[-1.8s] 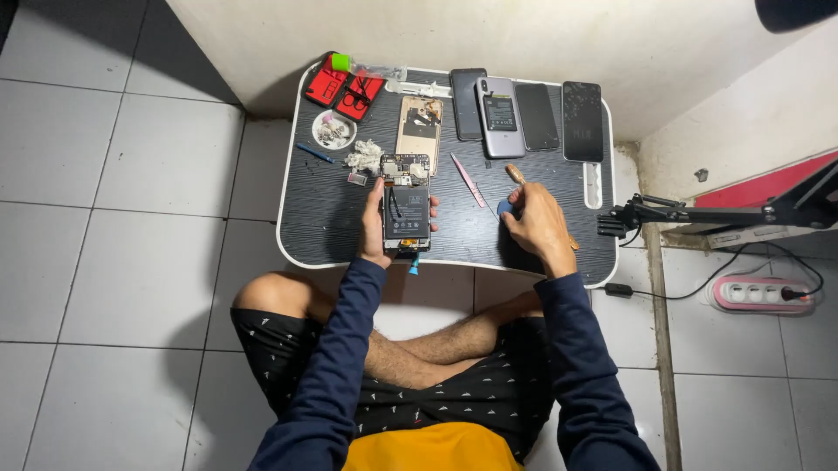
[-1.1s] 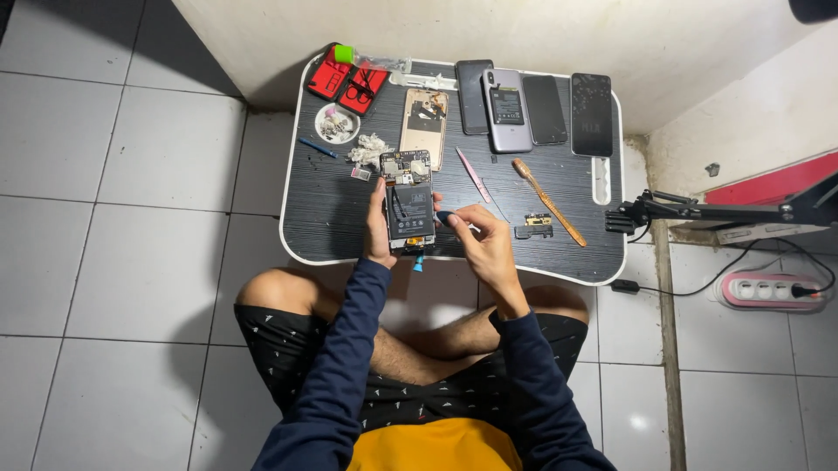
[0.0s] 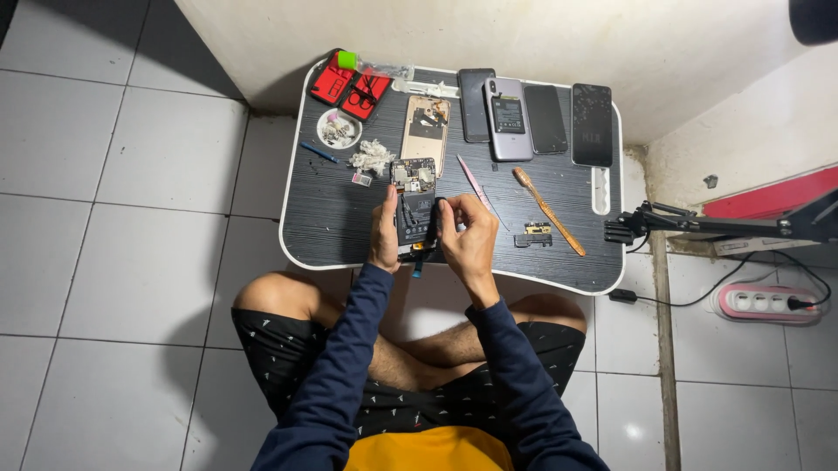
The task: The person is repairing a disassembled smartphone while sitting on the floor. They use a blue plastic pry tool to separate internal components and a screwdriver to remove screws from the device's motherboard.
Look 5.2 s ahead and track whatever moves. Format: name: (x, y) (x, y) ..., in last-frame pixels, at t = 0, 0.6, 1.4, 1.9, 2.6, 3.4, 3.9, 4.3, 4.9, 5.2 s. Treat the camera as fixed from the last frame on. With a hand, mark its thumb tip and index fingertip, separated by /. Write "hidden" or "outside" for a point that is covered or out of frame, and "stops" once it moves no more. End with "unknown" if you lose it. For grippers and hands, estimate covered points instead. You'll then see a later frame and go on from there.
blue plastic pry pick: (439, 204) (445, 227) (444, 233) (445, 236) (439, 235) (439, 240) (439, 234) stops
left hand: (387, 192)/(409, 191) (395, 187)/(436, 194) (409, 184)/(437, 200) (421, 179)/(436, 195) (400, 181)/(438, 198) (416, 174)/(436, 190) (397, 176)/(435, 190) (417, 176)/(435, 190) (412, 171)/(435, 188) (411, 170)/(436, 186)
right hand: (442, 202)/(442, 213) (451, 226)/(449, 235) (446, 228)/(446, 238) (445, 230)/(447, 239) (444, 230)/(444, 250) (438, 228)/(440, 248) (442, 222)/(440, 243) (439, 223)/(436, 247) (444, 218)/(441, 244) (446, 220)/(441, 244)

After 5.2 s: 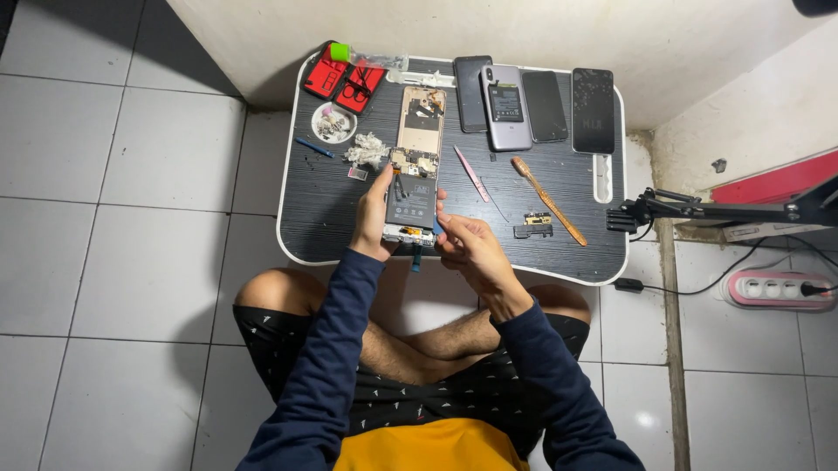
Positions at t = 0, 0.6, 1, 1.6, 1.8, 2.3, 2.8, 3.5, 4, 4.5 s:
opened smartphone with exposed battery: (412, 198) (416, 198) (418, 200) (425, 208) (424, 212) (423, 217) (425, 200) (432, 200) (433, 209) (431, 208)
blue plastic pry pick: (437, 228) (442, 223) (443, 224) (441, 243) (439, 251) (439, 258) (450, 237) (455, 230) (455, 229) (447, 234)
left hand: (402, 164)/(429, 180) (410, 164)/(436, 179) (413, 166)/(442, 184) (411, 163)/(457, 198) (410, 168)/(461, 204) (405, 170)/(461, 216) (405, 166)/(453, 190) (410, 171)/(457, 190) (409, 189)/(430, 221) (416, 183)/(440, 200)
right hand: (440, 214)/(435, 239) (446, 214)/(440, 237) (448, 214)/(441, 239) (451, 231)/(442, 265) (447, 242)/(439, 274) (436, 262)/(433, 290) (452, 239)/(453, 265) (459, 231)/(459, 256) (455, 231)/(465, 252) (442, 229)/(445, 251)

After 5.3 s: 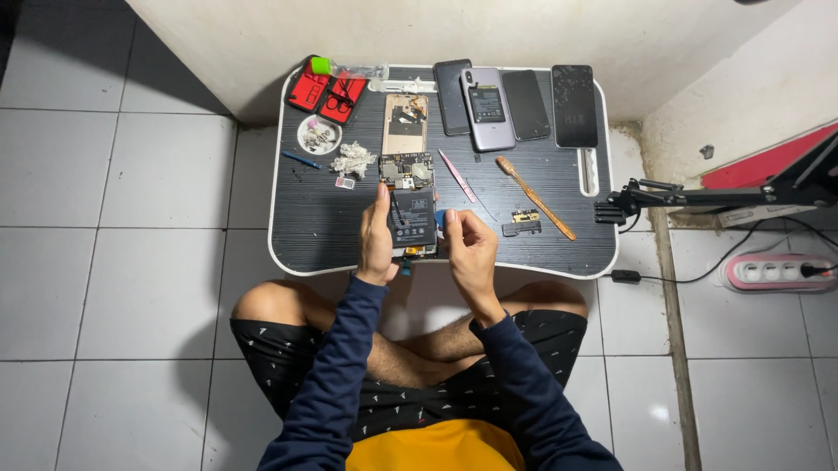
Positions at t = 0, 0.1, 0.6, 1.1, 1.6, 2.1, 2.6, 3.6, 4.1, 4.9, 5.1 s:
opened smartphone with exposed battery: (410, 207) (414, 206) (418, 207) (412, 207) (415, 210) (413, 205) (409, 207) (406, 218) (419, 222) stops
left hand: (391, 177)/(399, 174) (388, 183)/(394, 180) (387, 198)/(411, 199) (391, 183)/(427, 201) (395, 182)/(431, 211) (386, 183)/(429, 192) (376, 186)/(410, 195) (381, 190)/(426, 213) (400, 192)/(441, 224) (428, 216)/(436, 222) (403, 206)/(441, 223)
right hand: (450, 211)/(441, 229) (453, 212)/(444, 231) (449, 217)/(455, 240) (443, 219)/(451, 238) (430, 226)/(439, 246) (443, 215)/(439, 240) (440, 208)/(439, 233) (438, 226)/(438, 246) (444, 223)/(447, 242) (443, 223)/(441, 232) (444, 221)/(442, 232)

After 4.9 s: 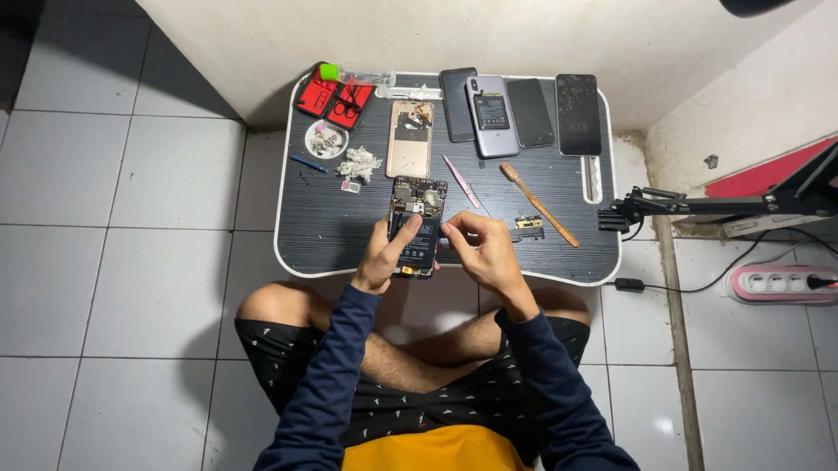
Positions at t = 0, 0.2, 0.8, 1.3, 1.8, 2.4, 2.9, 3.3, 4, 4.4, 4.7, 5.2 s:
left hand: (427, 218)/(435, 225) (403, 208)/(441, 226) (394, 201)/(444, 238) (383, 203)/(438, 225) (383, 202)/(392, 193) (377, 192)/(417, 170) (380, 189)/(423, 172) (384, 192)/(428, 175) (388, 184)/(426, 166) (380, 189)/(415, 164) (381, 188)/(415, 163) (378, 186)/(412, 172)
right hand: (442, 226)/(441, 235) (443, 224)/(441, 235) (442, 228)/(442, 242) (428, 224)/(424, 241) (439, 225)/(435, 241) (445, 232)/(437, 244) (441, 231)/(438, 250) (442, 236)/(440, 257) (441, 244)/(444, 269) (447, 244)/(449, 271) (448, 239)/(455, 266) (447, 232)/(459, 261)

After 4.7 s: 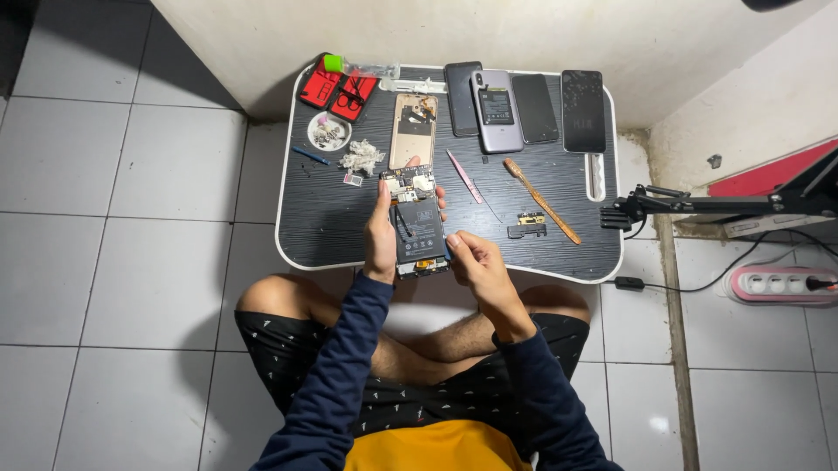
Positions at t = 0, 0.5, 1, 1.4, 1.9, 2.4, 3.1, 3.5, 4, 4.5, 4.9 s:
opened smartphone with exposed battery: (415, 222) (417, 221) (418, 224) (417, 224) (419, 225) (414, 224) (415, 232) (421, 236) (426, 244) (432, 247) (445, 235)
blue plastic pry pick: hidden (450, 242) (453, 249) (453, 255) (456, 264) (504, 241) (462, 268) hidden hidden hidden hidden
left hand: (385, 183)/(419, 158) (381, 181)/(416, 167) (382, 180)/(424, 171) (386, 178)/(426, 165) (382, 181)/(426, 155) (374, 180)/(416, 153) (374, 186)/(430, 163) (377, 191)/(438, 167) (385, 196)/(447, 174) (390, 195)/(453, 178) (422, 215)/(438, 184)
right hand: (451, 235)/(457, 263) (450, 229)/(462, 258) (451, 236)/(460, 257) (455, 240)/(459, 266) (463, 261)/(460, 288) (516, 237)/(497, 259) (473, 263)/(470, 252) (444, 274)/(441, 282) (452, 273)/(442, 281) (447, 275)/(446, 289) (464, 262)/(452, 273)

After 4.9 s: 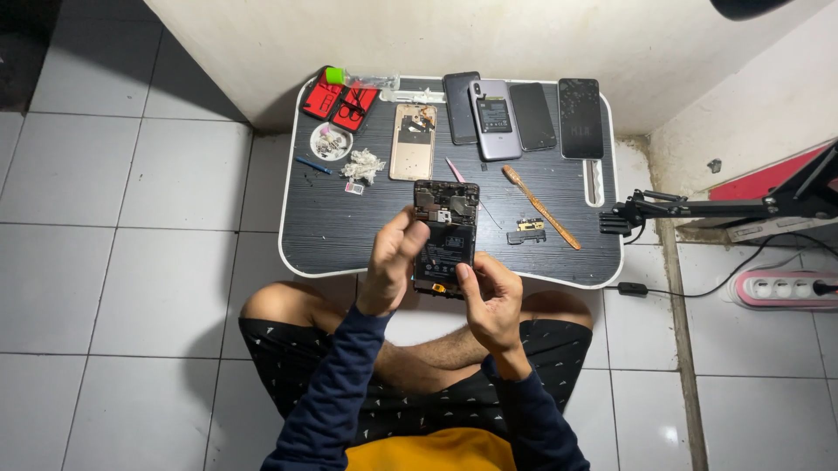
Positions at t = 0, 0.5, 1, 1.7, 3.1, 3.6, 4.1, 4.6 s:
opened smartphone with exposed battery: (444, 239) (455, 251) (459, 268) (455, 257) (458, 272) stops
left hand: (420, 220)/(437, 190) (465, 248)/(467, 238) (451, 268)/(470, 249) (448, 283)/(453, 276) (443, 262)/(442, 248) (441, 271)/(444, 265) (440, 243)/(426, 253) (427, 243)/(429, 243)
right hand: (462, 267)/(451, 277) (470, 252)/(460, 266) (482, 266)/(473, 289) (457, 281)/(455, 300) (460, 298)/(468, 320) (460, 298)/(462, 318) (455, 298)/(465, 323) (460, 298)/(455, 318)

